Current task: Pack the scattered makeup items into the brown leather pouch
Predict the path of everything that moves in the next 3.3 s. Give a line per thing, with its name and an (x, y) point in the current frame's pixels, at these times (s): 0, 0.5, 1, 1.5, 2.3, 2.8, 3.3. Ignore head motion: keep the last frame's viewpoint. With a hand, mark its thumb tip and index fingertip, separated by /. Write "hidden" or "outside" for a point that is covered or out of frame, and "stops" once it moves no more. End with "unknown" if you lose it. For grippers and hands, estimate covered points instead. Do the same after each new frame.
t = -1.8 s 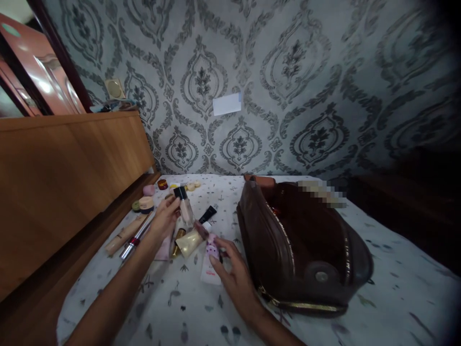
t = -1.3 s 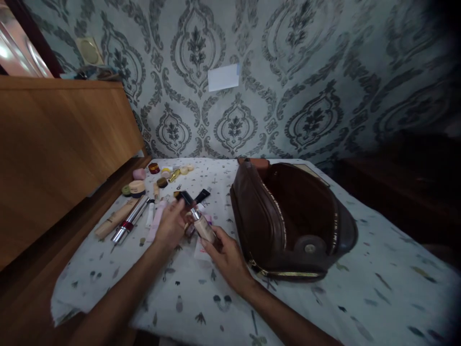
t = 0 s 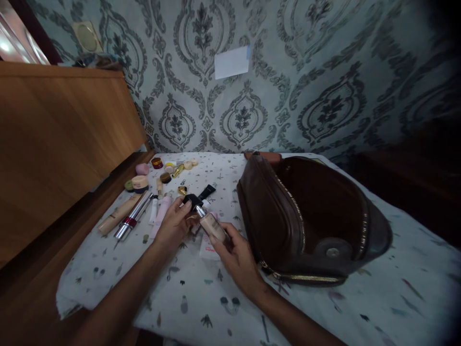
beige foundation bottle: (212, 225) (213, 225) (215, 226) (218, 229) (219, 233) stops
black square bottle cap: (192, 202) (197, 206) (199, 208) (203, 211) stops
left hand: (194, 201)/(191, 201) (200, 207)/(196, 202) (203, 209)/(201, 201) (205, 213)/(205, 200) (208, 218)/(207, 204) (206, 216)/(206, 204) (211, 231)/(218, 217)
right hand: (210, 236)/(211, 231) (213, 234)/(212, 230) (216, 235)/(215, 231) (214, 234)/(213, 228) (216, 237)/(215, 235) (216, 231)/(212, 234) (222, 222)/(207, 237)

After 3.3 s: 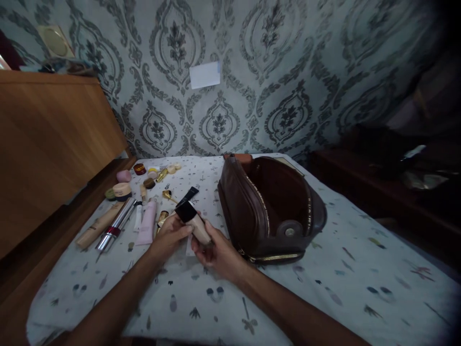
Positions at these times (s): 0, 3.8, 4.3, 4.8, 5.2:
right hand: (203, 218)/(192, 234) (256, 185)/(256, 179) (268, 164)/(254, 166) (223, 282)/(234, 293) (191, 251)/(200, 269)

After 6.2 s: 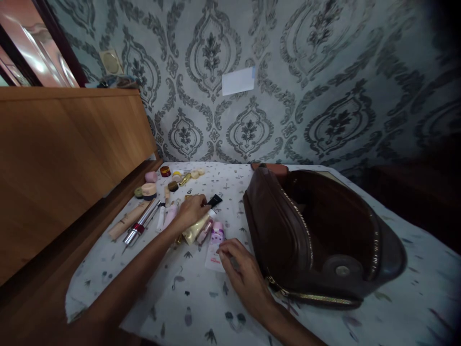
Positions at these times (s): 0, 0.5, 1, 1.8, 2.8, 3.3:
black tube with silver cap: (213, 202) (203, 187) (218, 213) (217, 219) (233, 173) (317, 177)
left hand: (209, 205)/(207, 206) (210, 181)/(207, 184) (221, 204)/(221, 200) (223, 212)/(214, 195) (249, 153)/(234, 133) (341, 160)/(329, 153)
right hand: (223, 251)/(218, 259) (223, 252)/(219, 261) (227, 244)/(220, 248) (230, 246)/(229, 254) (240, 255)/(231, 260) (220, 262)/(223, 269)

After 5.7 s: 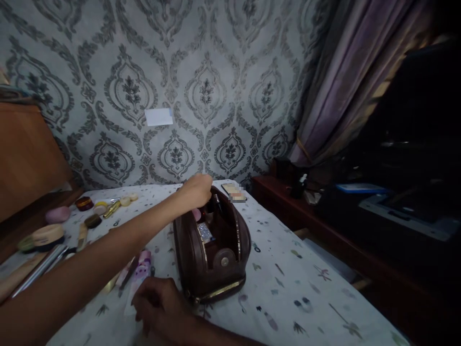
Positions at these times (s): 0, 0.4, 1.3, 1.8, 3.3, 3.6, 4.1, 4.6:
slim beige tube with silver cap: (83, 235) (83, 235) (78, 232) (75, 230) (124, 272) (125, 273) (122, 273) (127, 276)
small white tube with black cap: (49, 279) (49, 279) (49, 279) (49, 279) (54, 274) (58, 261) (61, 272) (77, 275)
right hand: (126, 307)/(131, 312) (128, 290)/(133, 303) (128, 285)/(133, 292) (127, 286)/(132, 295) (125, 284)/(132, 270) (125, 285)/(132, 268) (123, 289)/(131, 267) (126, 292)/(131, 273)

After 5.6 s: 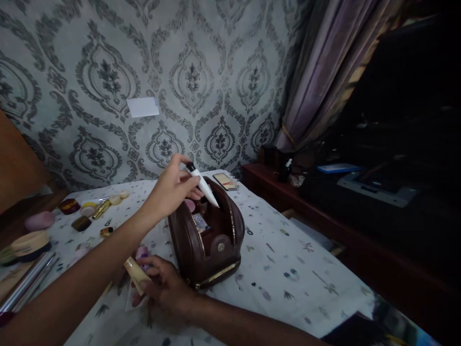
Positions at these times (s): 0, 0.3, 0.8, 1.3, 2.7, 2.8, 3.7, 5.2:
slim beige tube with silver cap: (137, 274) (138, 274) (139, 275) (139, 278) (135, 268) (134, 265) (124, 273) hidden
small white tube with black cap: (205, 188) (215, 191) (219, 198) hidden (222, 203) stops
left hand: (203, 179)/(193, 164) (216, 184)/(210, 175) (217, 193)/(217, 189) (214, 196)/(216, 198) (130, 238)/(132, 228) (120, 242)/(119, 232) (111, 247)/(113, 243) unknown
right hand: (136, 284)/(133, 267) (135, 282)/(133, 266) (135, 282)/(134, 265) (135, 283)/(134, 266) (133, 283)/(135, 266) (134, 284)/(135, 266) (125, 287)/(129, 272) (142, 299)/(135, 287)

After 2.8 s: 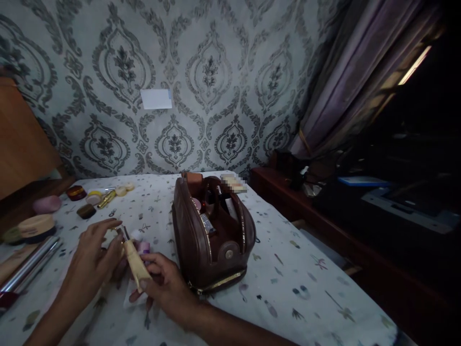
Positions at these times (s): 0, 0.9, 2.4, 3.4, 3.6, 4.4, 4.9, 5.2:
slim beige tube with silver cap: (135, 263) (124, 270) hidden (76, 288) (79, 288) (207, 200) (225, 198) (229, 202)
left hand: (123, 237)/(122, 226) (113, 242)/(115, 237) unknown
right hand: (135, 284)/(135, 264) (124, 286)/(129, 269) (140, 299)/(134, 285) (144, 289)/(131, 282) (143, 290)/(130, 284) (135, 304)/(130, 283) stops

